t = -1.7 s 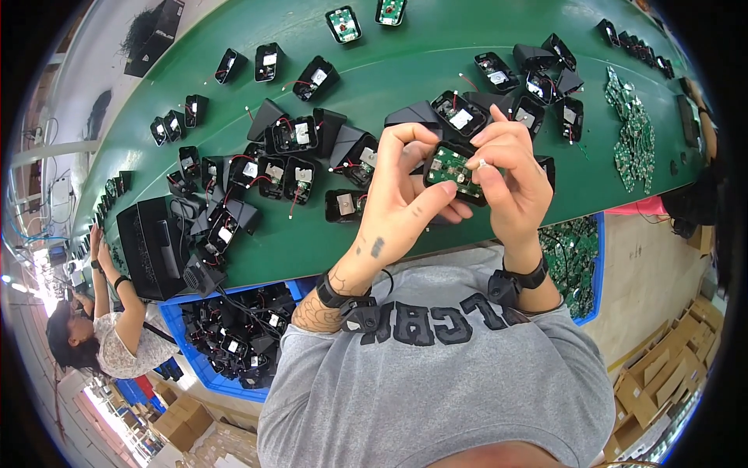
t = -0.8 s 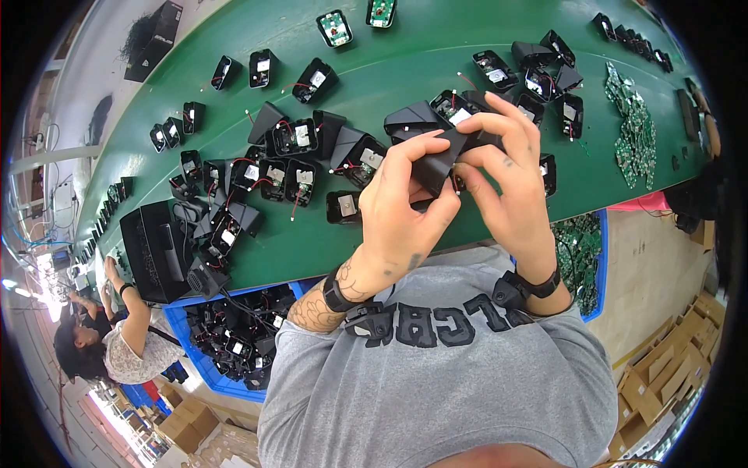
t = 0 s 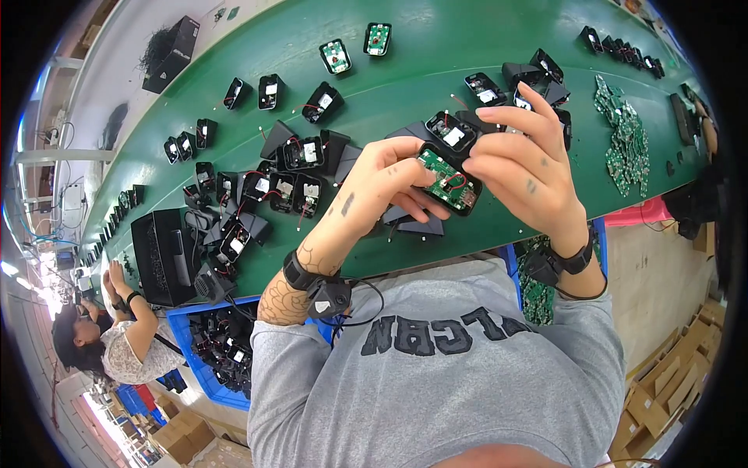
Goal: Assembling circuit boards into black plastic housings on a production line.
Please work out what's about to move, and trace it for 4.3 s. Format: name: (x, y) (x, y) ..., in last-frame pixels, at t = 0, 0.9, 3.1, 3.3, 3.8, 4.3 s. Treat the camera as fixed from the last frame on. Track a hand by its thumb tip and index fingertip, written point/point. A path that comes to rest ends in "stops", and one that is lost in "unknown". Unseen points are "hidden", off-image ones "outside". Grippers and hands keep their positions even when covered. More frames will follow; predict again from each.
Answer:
black housing with green circuit board: (448, 180) (456, 141) (373, 54) stops
black plastic housing with red wire: (172, 150) (172, 150) (160, 159) (159, 142) (413, 175) (432, 182)
green circuit board: hidden hidden (598, 150) (577, 141) (467, 197) (470, 180)
left hand: (429, 172)/(447, 169) (449, 154)/(436, 111) (156, 177)/(148, 165) (164, 161)/(159, 131) (422, 190)/(407, 135) (439, 199)/(425, 146)
right hand: (486, 175)/(474, 166) (460, 162)/(462, 150) (608, 142)/(608, 131) (588, 135)/(587, 120) (475, 173)/(468, 153) (480, 164)/(474, 143)

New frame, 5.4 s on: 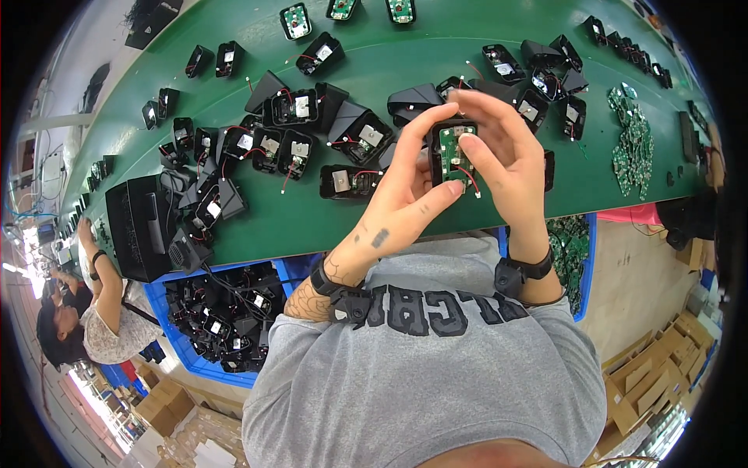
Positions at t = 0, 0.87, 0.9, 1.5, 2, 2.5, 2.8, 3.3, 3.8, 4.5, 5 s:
black plastic housing with red wire: (453, 156) (463, 160) (457, 159) (450, 156) (457, 176) (442, 154) (442, 159) (448, 164) (440, 170) (429, 132) (475, 102)
green circuit board: (456, 156) (463, 158) (457, 156) (450, 150) (455, 175) (442, 154) (449, 162) (444, 166) (439, 170) (431, 135) (439, 58)
left hand: (459, 190)/(446, 108) (462, 183)/(451, 117) (465, 179)/(447, 111) (466, 185)/(460, 123) (463, 194)/(469, 135) (448, 167)/(441, 109) (447, 175)/(453, 126) (458, 179)/(460, 127) (432, 155)/(455, 159) (463, 142)/(449, 93) (480, 103)/(525, 80)
right hand: (461, 141)/(466, 93) (466, 160)/(463, 107) (472, 156)/(471, 101) (460, 172)/(461, 165) (480, 169)/(474, 167) (475, 165)/(474, 163) (469, 173)/(472, 169) (469, 162)/(467, 154) (486, 198)/(469, 183) (467, 138)/(476, 128) (525, 159)/(504, 114)

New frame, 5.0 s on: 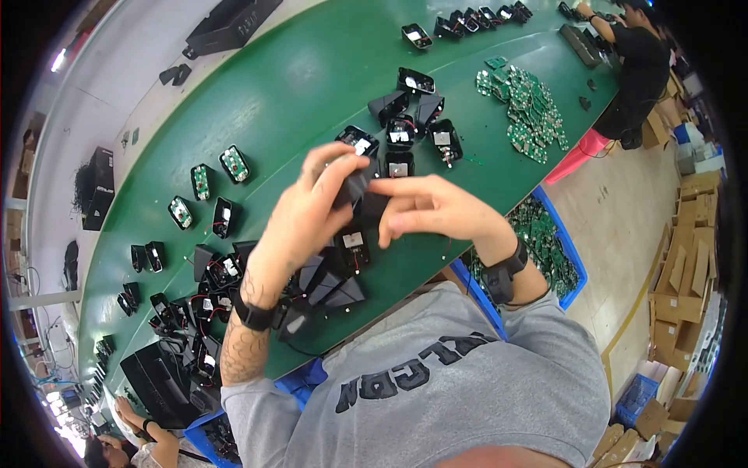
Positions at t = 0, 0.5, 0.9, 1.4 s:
black plastic housing with red wire: (354, 191) (301, 113) (287, 115) (287, 115)
green circuit board: (317, 163) (306, 112) (289, 114) (289, 114)
left hand: (342, 203)/(359, 163) (287, 109)/(281, 97) (125, 241)/(116, 233) (118, 310)/(115, 310)
right hand: (394, 229)/(364, 200) (496, 65)/(504, 58) (522, 48)/(520, 46) (560, 127)/(551, 126)

